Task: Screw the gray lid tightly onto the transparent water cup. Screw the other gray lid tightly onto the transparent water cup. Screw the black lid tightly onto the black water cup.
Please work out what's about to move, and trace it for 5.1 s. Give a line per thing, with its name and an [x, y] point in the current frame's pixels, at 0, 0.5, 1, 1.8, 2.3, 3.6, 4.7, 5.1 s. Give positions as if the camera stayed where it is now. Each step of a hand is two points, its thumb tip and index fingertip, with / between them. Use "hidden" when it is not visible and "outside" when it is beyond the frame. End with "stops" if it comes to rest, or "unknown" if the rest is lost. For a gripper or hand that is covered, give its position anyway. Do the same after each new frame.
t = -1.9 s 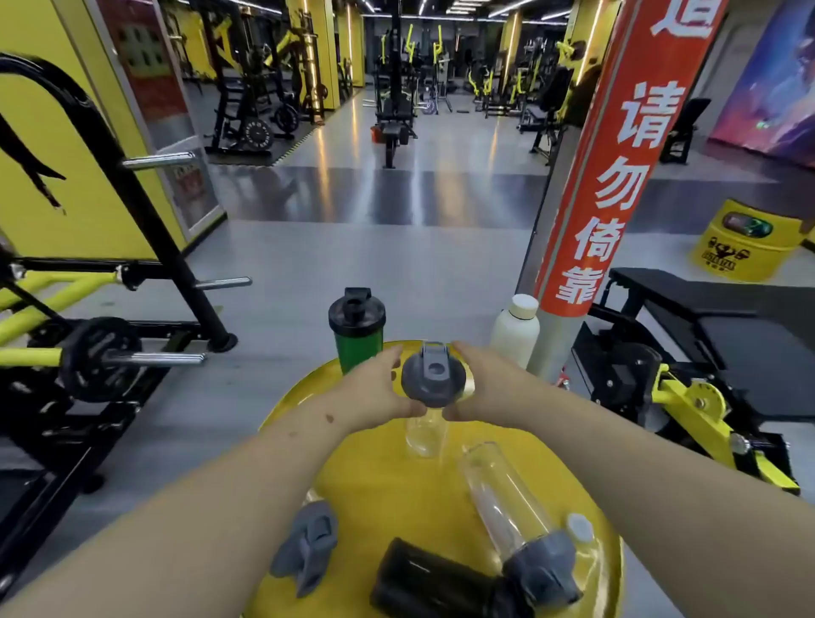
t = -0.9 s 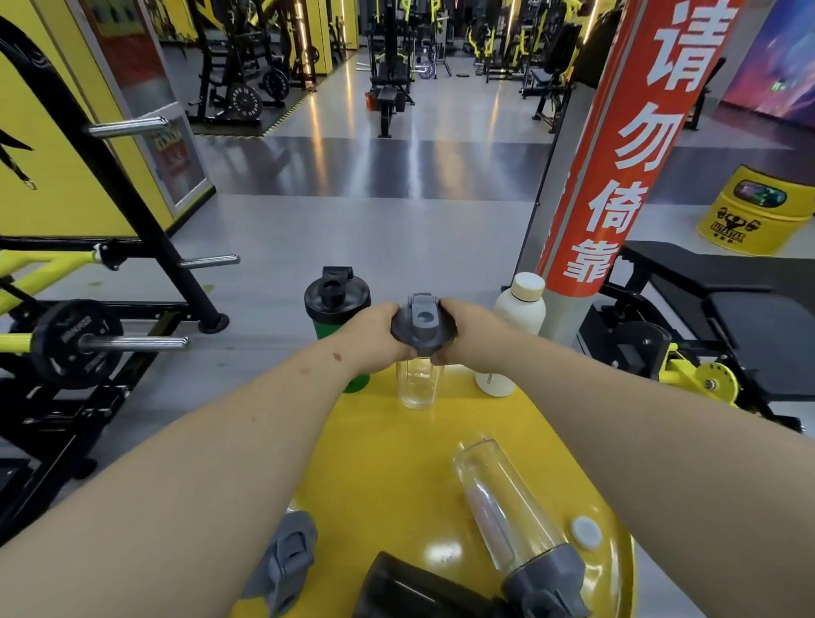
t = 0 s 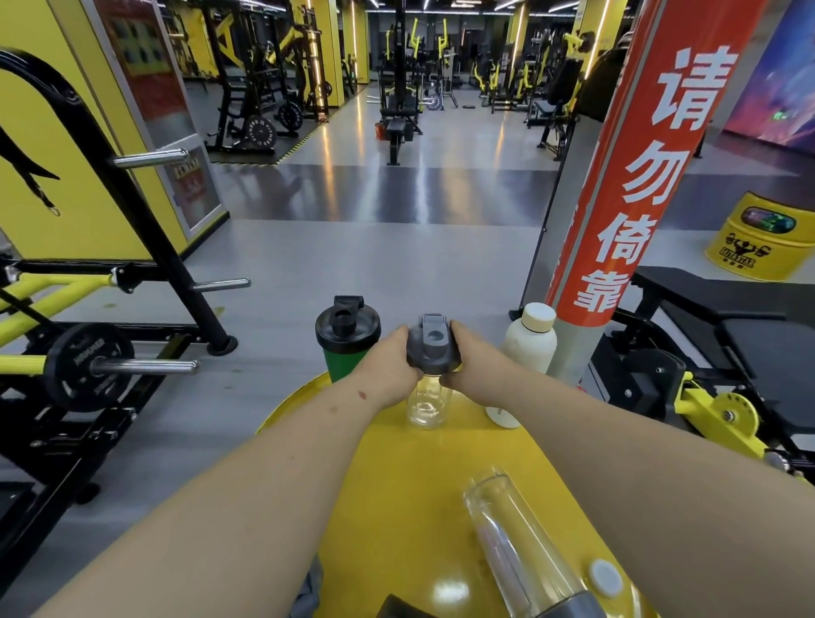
transparent shaker cup with gray lid: [311, 582] [311, 582] [237, 567] [320, 470] [328, 443] [336, 455] stops
black shaker cup with black lid: [401, 609] [401, 609] [401, 609] [401, 609] [401, 609] [401, 609] outside [428, 575]
left hand: [420, 370]/[420, 343] [321, 426]/[337, 400] [236, 481]/[240, 463] [312, 477]/[325, 475] [322, 485]/[336, 467] [350, 505]/[349, 454] outside/[426, 579] outside/[414, 556]
right hand: [441, 378]/[438, 334] [460, 384]/[466, 344] outside/[279, 546] [305, 441]/[334, 382] [316, 384]/[334, 373] [323, 469]/[343, 393] [465, 605]/[456, 532] outside/[441, 504]

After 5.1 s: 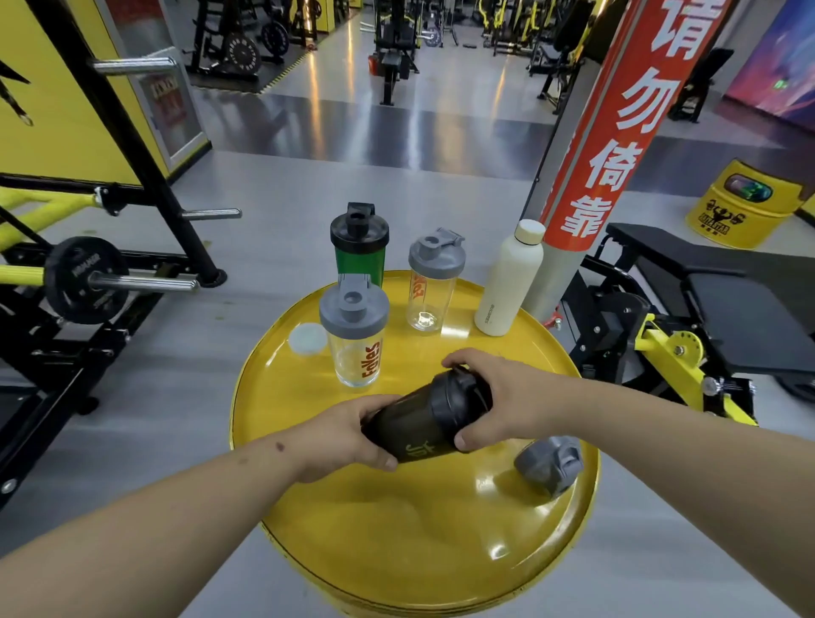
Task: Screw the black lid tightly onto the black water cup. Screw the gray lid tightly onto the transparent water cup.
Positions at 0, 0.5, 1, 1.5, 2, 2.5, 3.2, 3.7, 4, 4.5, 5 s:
black shaker cup with black lid: [427, 418] [432, 357] [430, 350] [428, 352] stops
transparent shaker cup with gray lid: [537, 450] [537, 450] [537, 450] [537, 450] [537, 450] [537, 424] [557, 375] [531, 355] [536, 349] [542, 353] [555, 358]
left hand: [397, 472]/[415, 408] [405, 412]/[419, 395] [401, 414]/[402, 399] [414, 417]/[404, 373] [414, 430]/[408, 400] [485, 447]/[486, 375] [517, 414]/[498, 359] [523, 416]/[497, 375] [526, 410]/[503, 370] [525, 407]/[505, 376] [486, 441]/[472, 394]
right hand: [457, 444]/[441, 363] [424, 354]/[440, 310] [412, 344]/[440, 309] [414, 361]/[442, 316] [447, 371]/[464, 322] [519, 463]/[547, 412] [554, 386]/[547, 318] [517, 361]/[539, 325] [528, 364]/[546, 331] [533, 361]/[547, 327] [531, 351]/[552, 311]

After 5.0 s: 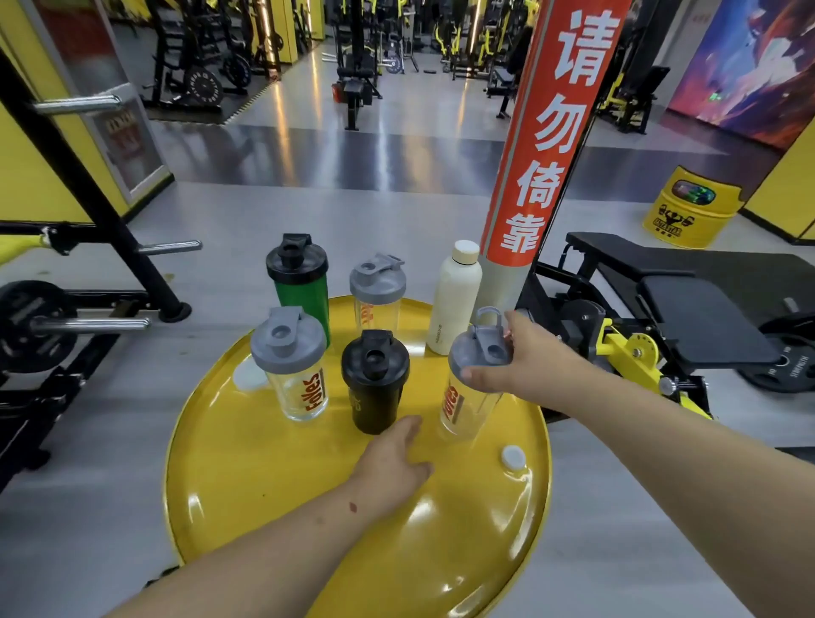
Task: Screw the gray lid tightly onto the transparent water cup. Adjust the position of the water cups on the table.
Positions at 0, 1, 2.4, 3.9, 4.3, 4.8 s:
transparent shaker cup with gray lid: [294, 367] [274, 374] [265, 388] stops
transparent shaker cup with gray lid: [474, 381] [450, 374] [450, 374] [450, 374] [460, 391] [478, 373]
left hand: [434, 466]/[420, 418] [291, 397]/[272, 348] [274, 414]/[255, 361] [270, 434]/[242, 374] [353, 533]/[359, 489] [496, 409]/[448, 359]
right hand: [460, 374]/[483, 330] [262, 373]/[271, 315] [364, 414]/[366, 336] [374, 408]/[377, 321] [471, 386]/[463, 306] [490, 388]/[488, 300]

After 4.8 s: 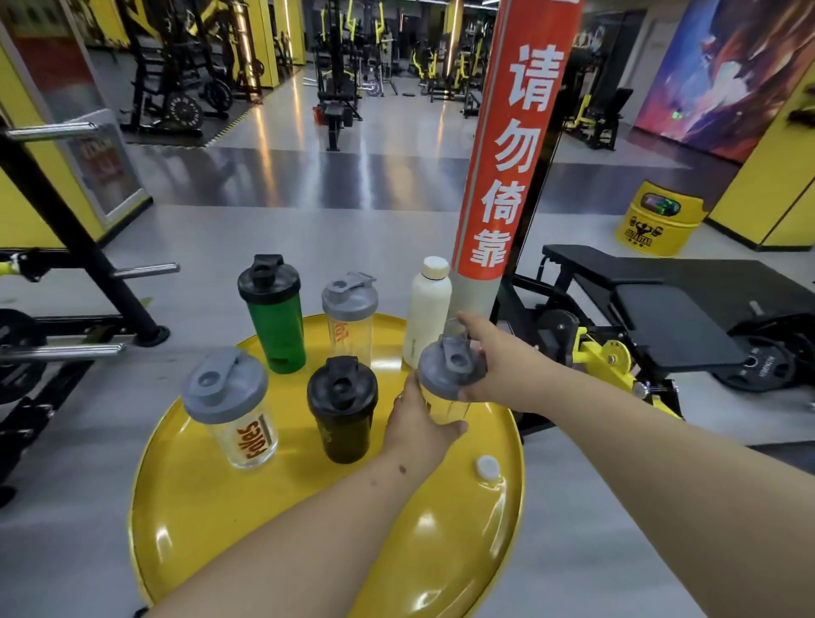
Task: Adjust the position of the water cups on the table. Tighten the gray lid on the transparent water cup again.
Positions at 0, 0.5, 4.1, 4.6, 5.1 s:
transparent shaker cup with gray lid: [447, 385] [444, 391] [441, 403] stops
right hand: [459, 399]/[456, 314] [460, 403]/[453, 333] [385, 314]/[391, 313] [383, 310]/[390, 310] [371, 287]/[356, 282]

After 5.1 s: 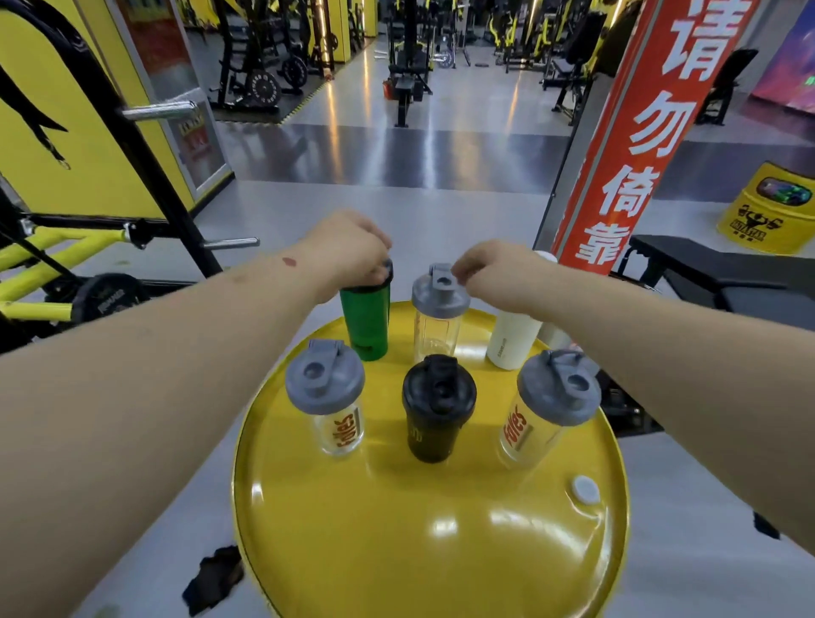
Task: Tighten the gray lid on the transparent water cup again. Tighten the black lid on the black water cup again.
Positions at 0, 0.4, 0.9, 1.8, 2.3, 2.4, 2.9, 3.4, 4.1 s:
transparent shaker cup with gray lid: [331, 401] [331, 401] [331, 401] [325, 425] [337, 421] stops
left hand: [383, 260]/[393, 251] [411, 372]/[414, 376] [417, 386]/[435, 368] [323, 429]/[328, 332] [337, 419]/[335, 331] [339, 417]/[337, 330] [339, 419]/[338, 331] [342, 418]/[333, 324] [344, 417]/[324, 323]
right hand: [478, 285]/[457, 277] [456, 407]/[455, 357] [451, 407]/[465, 379] [578, 447]/[551, 348] [570, 438]/[558, 356] [570, 439]/[560, 356] [566, 436]/[559, 356] stops

